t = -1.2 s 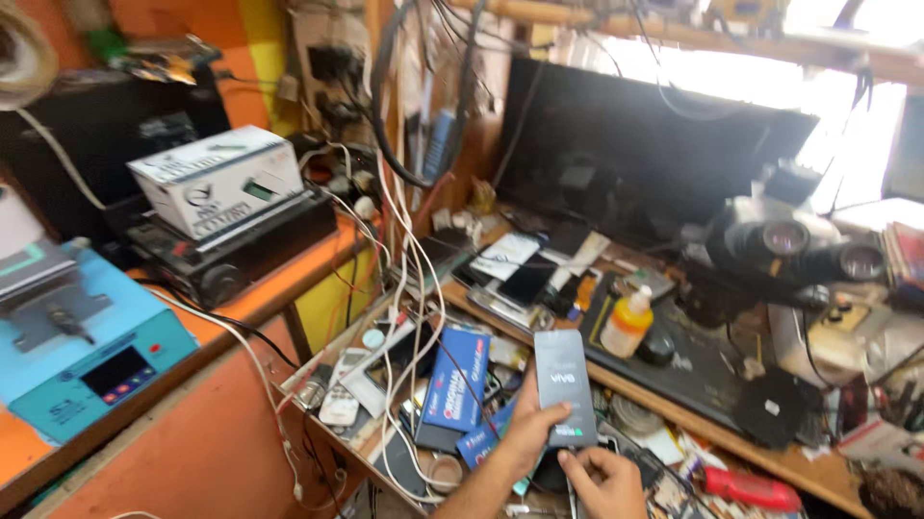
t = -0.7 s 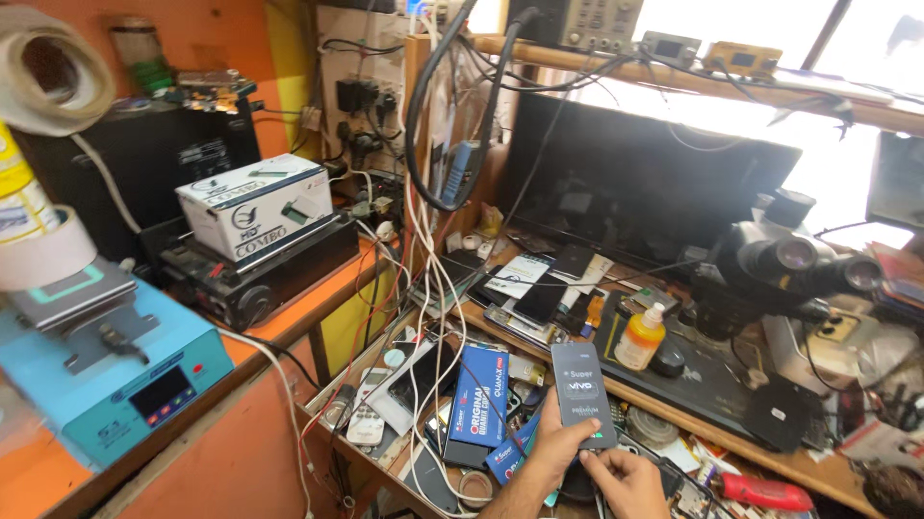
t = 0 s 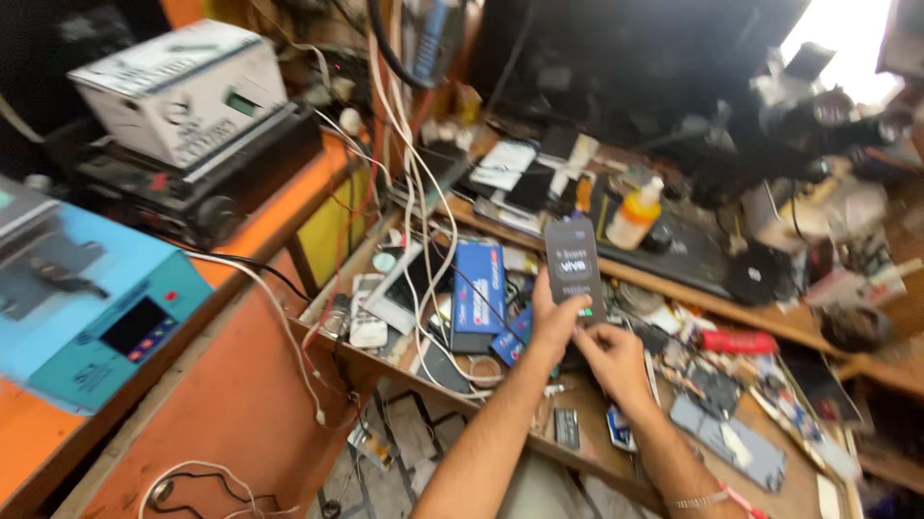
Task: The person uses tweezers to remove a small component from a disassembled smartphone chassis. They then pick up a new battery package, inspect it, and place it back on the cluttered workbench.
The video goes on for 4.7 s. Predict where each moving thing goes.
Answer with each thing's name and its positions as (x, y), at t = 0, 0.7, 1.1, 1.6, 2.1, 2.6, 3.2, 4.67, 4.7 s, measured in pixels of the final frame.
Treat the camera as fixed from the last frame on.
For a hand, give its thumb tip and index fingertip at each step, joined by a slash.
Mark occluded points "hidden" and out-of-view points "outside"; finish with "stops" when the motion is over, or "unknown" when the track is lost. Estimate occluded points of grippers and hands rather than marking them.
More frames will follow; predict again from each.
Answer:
black Vivo-labelled phone screen: (573, 270) (575, 258) (581, 263) (576, 262) (582, 261) (576, 253) (566, 264) (554, 280) (553, 279)
left hand: (586, 300)/(570, 265) (587, 285)/(574, 249) (590, 288)/(577, 255) (585, 288)/(571, 253) (585, 286)/(565, 245) (583, 279)/(555, 240) (578, 292)/(560, 259) (534, 272)/(547, 282) (534, 272)/(545, 283)
right hand: (578, 333)/(582, 344) (575, 321)/(577, 332) (578, 324)/(582, 336) (569, 323)/(573, 338) (579, 323)/(582, 334) (576, 315)/(575, 328) (582, 326)/(584, 338) (612, 316)/(601, 321) (612, 316)/(602, 320)

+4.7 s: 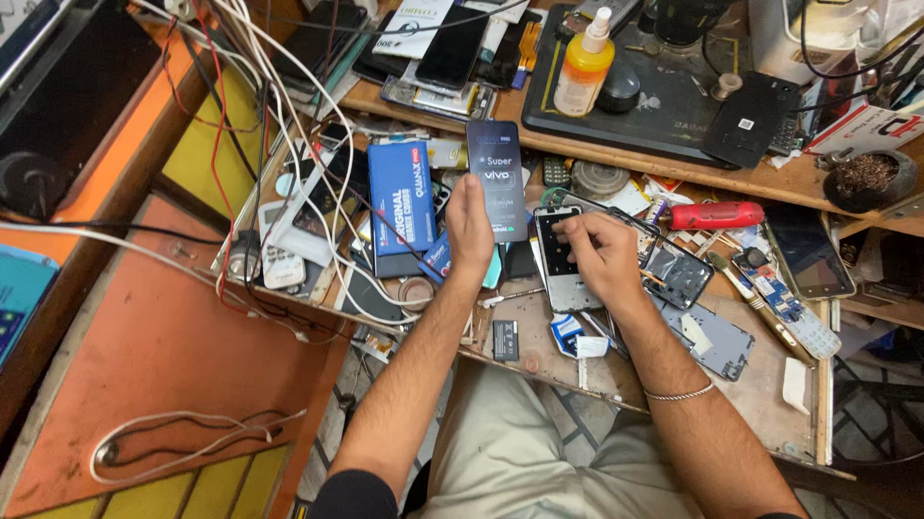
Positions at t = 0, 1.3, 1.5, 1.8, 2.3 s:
black Vivo-labelled phone screen: (497, 182) (416, 195) (426, 204) (440, 216) (404, 197)
left hand: (469, 176)/(490, 186) (412, 200)/(404, 181) (422, 212)/(414, 193) (437, 223)/(431, 206) (402, 205)/(392, 185)
right hand: (568, 220)/(559, 226) (532, 247)/(538, 230) (498, 272)/(502, 241) (487, 282)/(497, 228) (515, 257)/(522, 222)

